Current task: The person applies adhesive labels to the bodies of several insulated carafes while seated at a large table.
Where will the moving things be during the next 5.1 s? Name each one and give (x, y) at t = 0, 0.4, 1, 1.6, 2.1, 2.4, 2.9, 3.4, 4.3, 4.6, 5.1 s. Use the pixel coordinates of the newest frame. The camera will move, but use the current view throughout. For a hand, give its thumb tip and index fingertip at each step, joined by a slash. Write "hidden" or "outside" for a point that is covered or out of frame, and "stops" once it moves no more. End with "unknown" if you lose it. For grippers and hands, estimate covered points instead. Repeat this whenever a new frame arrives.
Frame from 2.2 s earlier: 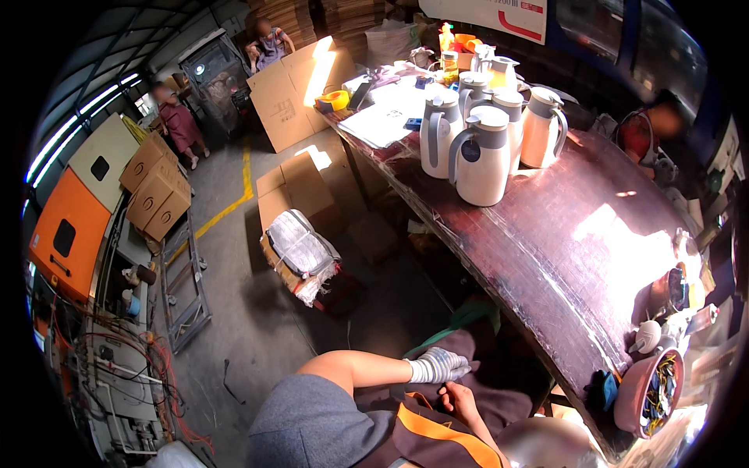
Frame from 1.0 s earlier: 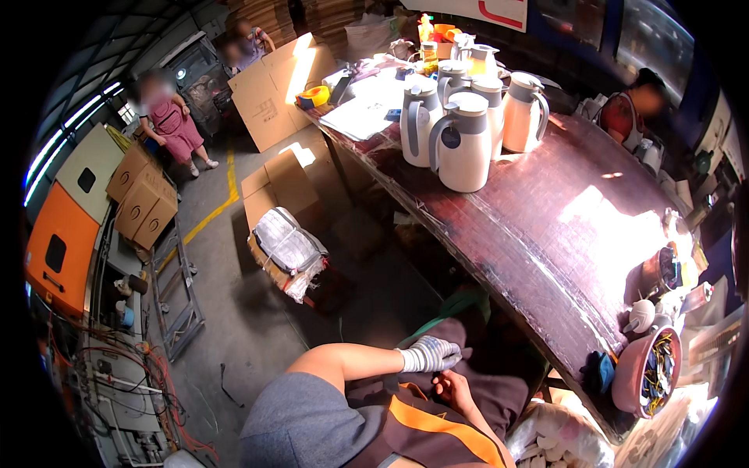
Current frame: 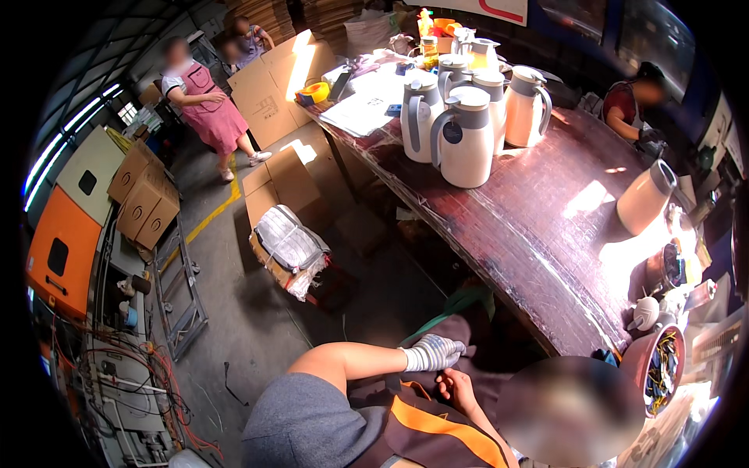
white carafe with gray handle: (645, 198) (645, 198) (640, 261) (494, 355) (478, 372) (473, 377) (482, 379) (484, 376) (496, 376) (491, 371) (462, 383)
white carafe lid: hidden hidden hidden hidden hidden hidden hidden hidden (537, 380) (533, 378) (489, 409)
left hand: (457, 354)/(461, 350) (455, 351)/(456, 349) (454, 350)/(459, 348) (500, 312)/(512, 300) (495, 343)/(501, 333) (494, 352)/(501, 341) (492, 365)/(508, 351) (489, 363)/(506, 348) (489, 370)/(507, 350) (486, 374)/(506, 356) (508, 362)/(523, 352)
right hand: (448, 369)/(439, 381) (518, 342)/(515, 340) (654, 247)/(665, 241) (526, 364)/(570, 335) (496, 387)/(513, 363) (493, 395)/(518, 371) (506, 443)/(508, 443) (494, 448)/(496, 447) (555, 396)/(555, 387) (504, 391)/(552, 354) (474, 429)/(481, 394)

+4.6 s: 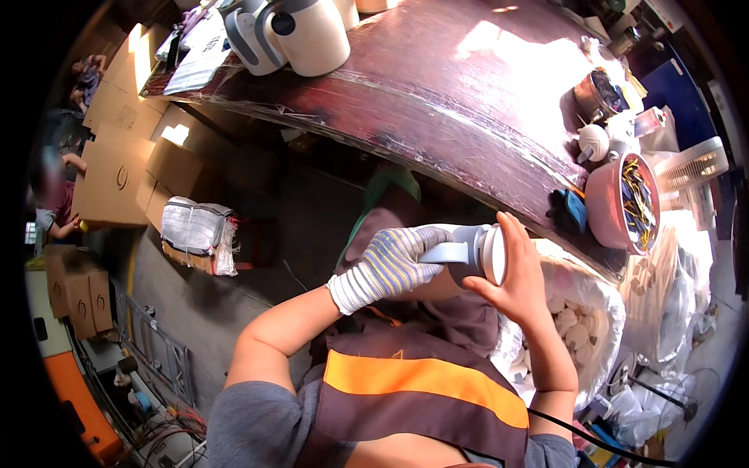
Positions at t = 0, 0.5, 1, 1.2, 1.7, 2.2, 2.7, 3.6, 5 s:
white carafe with gray handle: (442, 264) (422, 285) (446, 276) (437, 274) (410, 288) (434, 278) (445, 289) (444, 233) (455, 240)
white carafe lid: (495, 255) (455, 317) (500, 252) (492, 257) (421, 318) (485, 242) (529, 253) (501, 178) (503, 179)
round tag with gold string: hidden hidden hidden hidden hidden hidden hidden (637, 202) (476, 221)
left hand: (438, 270)/(451, 240) (458, 245)/(469, 228) (457, 273)/(458, 246) (447, 255)/(452, 232) (476, 248)/(479, 241) (433, 261)/(427, 242) (457, 305)/(456, 297) (470, 237)/(467, 231) (447, 233)/(459, 222)
right hand: (468, 280)/(505, 220) (455, 340)/(440, 301) (484, 258)/(504, 220) (476, 270)/(499, 220) (423, 377)/(393, 336) (471, 252)/(470, 211) (477, 264)/(479, 225) (641, 202)/(648, 191) (471, 247)/(479, 207)

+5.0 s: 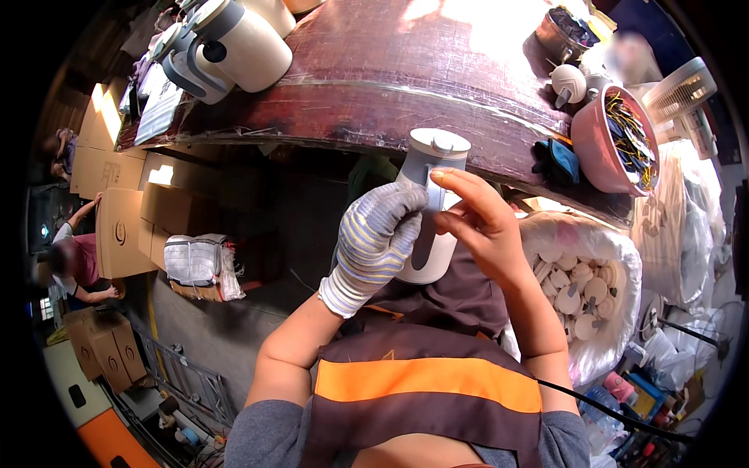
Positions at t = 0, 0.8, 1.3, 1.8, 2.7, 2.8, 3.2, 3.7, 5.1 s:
white carafe with gray handle: (428, 216) (413, 227) (402, 238) (395, 241) (276, 56) (281, 53) (264, 40) stops
white carafe with gray handle: hidden hidden hidden hidden outside outside outside outside (421, 230)
white carafe lid: (440, 143) (434, 159) (418, 178) (402, 183) (235, 13) (242, 12) outside stops
round tag with gold string: (438, 194) (472, 190) (421, 251) (448, 253) hidden hidden hidden hidden hidden
left hand: (410, 214)/(418, 200) (393, 208)/(387, 184) (385, 217)/(378, 195) (379, 221)/(365, 193) (239, 54)/(221, 48) (241, 64)/(215, 53) (347, 142)/(341, 124) (328, 101)/(314, 73) (387, 192)/(403, 171)
right hand: (440, 223)/(436, 178) (487, 185)/(483, 172) (435, 257)/(425, 253) (462, 259)/(454, 258) (463, 233)/(458, 221) (467, 223)/(461, 212) (464, 145)/(459, 133) outside (544, 232)/(550, 222)

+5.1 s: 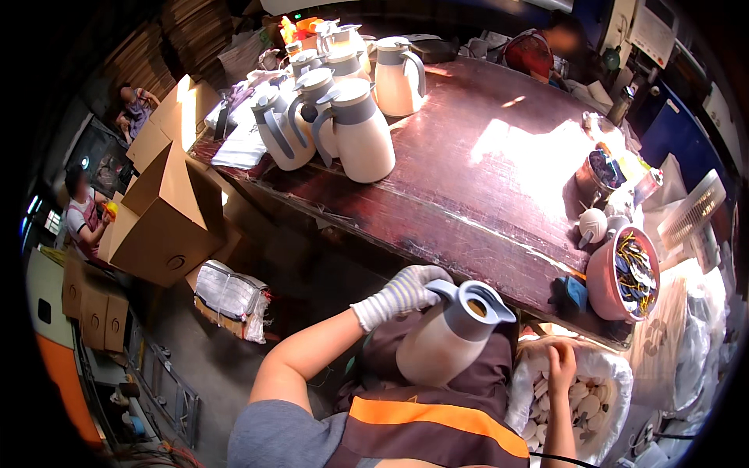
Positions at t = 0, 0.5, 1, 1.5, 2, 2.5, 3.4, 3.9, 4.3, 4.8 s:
white carafe with gray handle: (448, 336) (453, 344) (451, 347) (454, 354) (446, 358) (435, 363) (443, 359) (461, 345) (459, 326) (456, 321)
white carafe lid: hidden hidden hidden (501, 340) (487, 354) (476, 364) (497, 345) (501, 323) (491, 282) (486, 273)
left hand: (434, 301)/(450, 288) (449, 330)/(459, 317) (446, 332)/(456, 316) (450, 355)/(458, 333) (440, 348)/(459, 331) (468, 327)/(466, 314) (451, 367)/(461, 357) (473, 387)/(480, 369) (483, 341)/(485, 341) (481, 325)/(482, 324)
right hand: (548, 352)/(555, 345) (508, 383)/(519, 381) (515, 398)/(536, 388) (489, 369)/(517, 346) (470, 371)/(483, 326) (463, 382)/(466, 342) (484, 356)/(488, 322) (503, 324)/(507, 287) (635, 239)/(636, 235) (649, 253)/(650, 251)

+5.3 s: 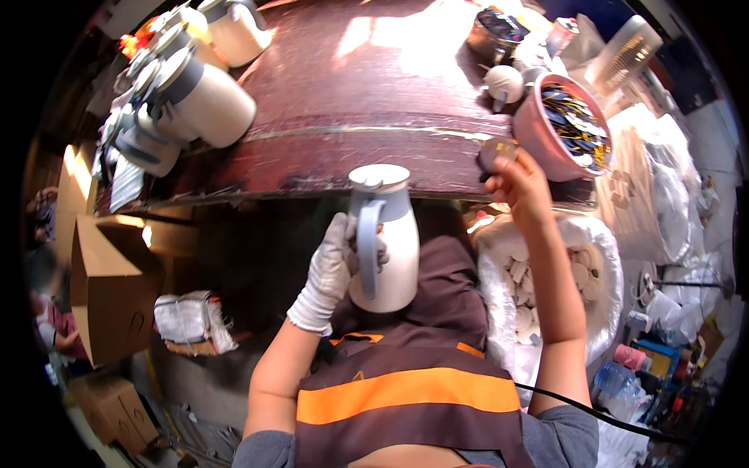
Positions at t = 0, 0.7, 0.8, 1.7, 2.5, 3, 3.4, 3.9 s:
white carafe with gray handle: (383, 241) (384, 241) (383, 242) (377, 254) (365, 267) (358, 275) (352, 276) (192, 158)
white carafe lid: (379, 177) (380, 176) (380, 176) (377, 189) (360, 211) (351, 226) (337, 224) (145, 137)
round tag with gold string: (497, 156) (355, 225) (343, 218) (426, 208) (400, 237) (419, 277) (359, 249) (185, 144)
left hand: (338, 213)/(376, 226) (354, 227)/(356, 228) (335, 221)/(339, 219) (350, 236)/(341, 218) (339, 248)/(326, 230) (335, 260)/(320, 237) (322, 265)/(308, 238) (160, 163)/(145, 170)
right hand: (498, 158)/(498, 159) (415, 228)/(403, 232) (429, 226)/(409, 223) (419, 217)/(432, 213) (396, 251)/(407, 245) (415, 287)/(424, 284) (401, 291)/(405, 280) (420, 272)/(422, 266)

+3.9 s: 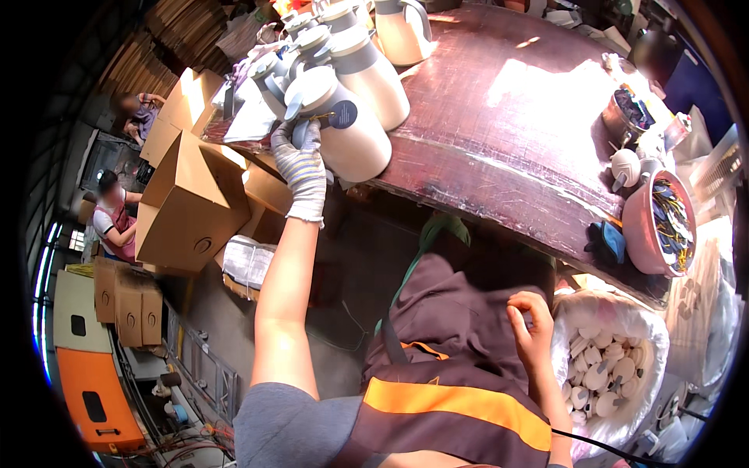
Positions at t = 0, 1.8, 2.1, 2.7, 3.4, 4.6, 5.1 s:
white carafe with gray handle: (342, 129) (344, 94) stops
white carafe lid: (310, 89) (320, 55) stops
left hand: (313, 119)/(294, 118) (453, 268)/(446, 270) unknown
right hand: (511, 310)/(514, 305) (518, 291)/(521, 283) stops

